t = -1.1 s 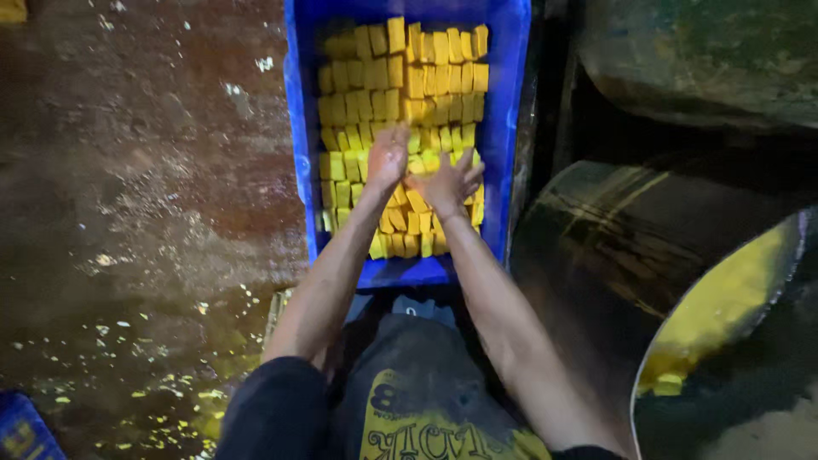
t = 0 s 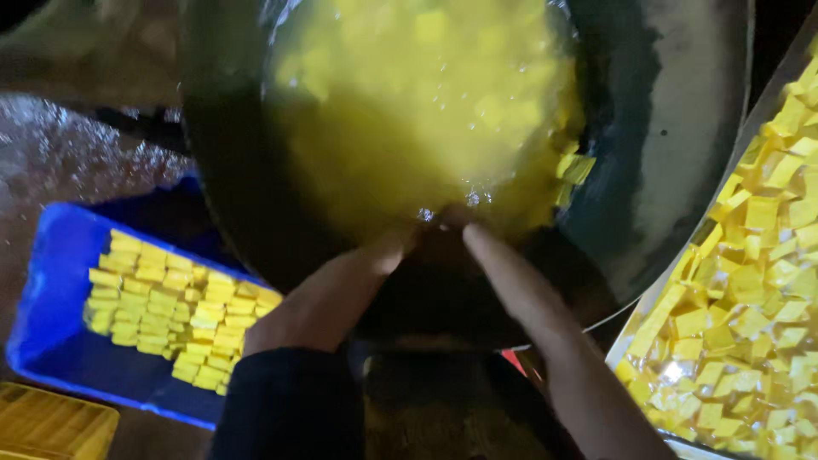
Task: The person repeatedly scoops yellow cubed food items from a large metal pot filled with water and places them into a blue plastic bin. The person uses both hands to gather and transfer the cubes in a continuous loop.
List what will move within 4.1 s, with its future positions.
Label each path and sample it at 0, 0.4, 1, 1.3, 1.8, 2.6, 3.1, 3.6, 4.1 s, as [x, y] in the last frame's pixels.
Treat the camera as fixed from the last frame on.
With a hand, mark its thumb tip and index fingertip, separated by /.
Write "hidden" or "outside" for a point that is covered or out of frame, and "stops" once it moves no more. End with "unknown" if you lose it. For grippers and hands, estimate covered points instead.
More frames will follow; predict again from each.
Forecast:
stack of yellow tofu cubes: hidden hidden hidden [430, 61] [426, 85] [264, 7] [174, 179] [175, 268] [201, 311]
small handful of yellow tofu cubes: hidden hidden hidden hidden hidden hidden [278, 167] [179, 270] [141, 321]
left hand: [425, 229]/[431, 219] [421, 208]/[426, 201] [424, 61]/[438, 39] [443, 69]/[450, 42] [405, 60]/[422, 48] [216, 15]/outside [136, 192]/[128, 139] [157, 256]/[166, 210] [186, 309]/[191, 298]
right hand: [429, 204]/[429, 196] [459, 168]/[460, 170] [487, 50]/[488, 37] [490, 87]/[487, 60] [426, 54]/[428, 52] [301, 102]/[296, 74] [282, 177]/[253, 148] [153, 305]/[105, 252] [126, 335]/[150, 313]

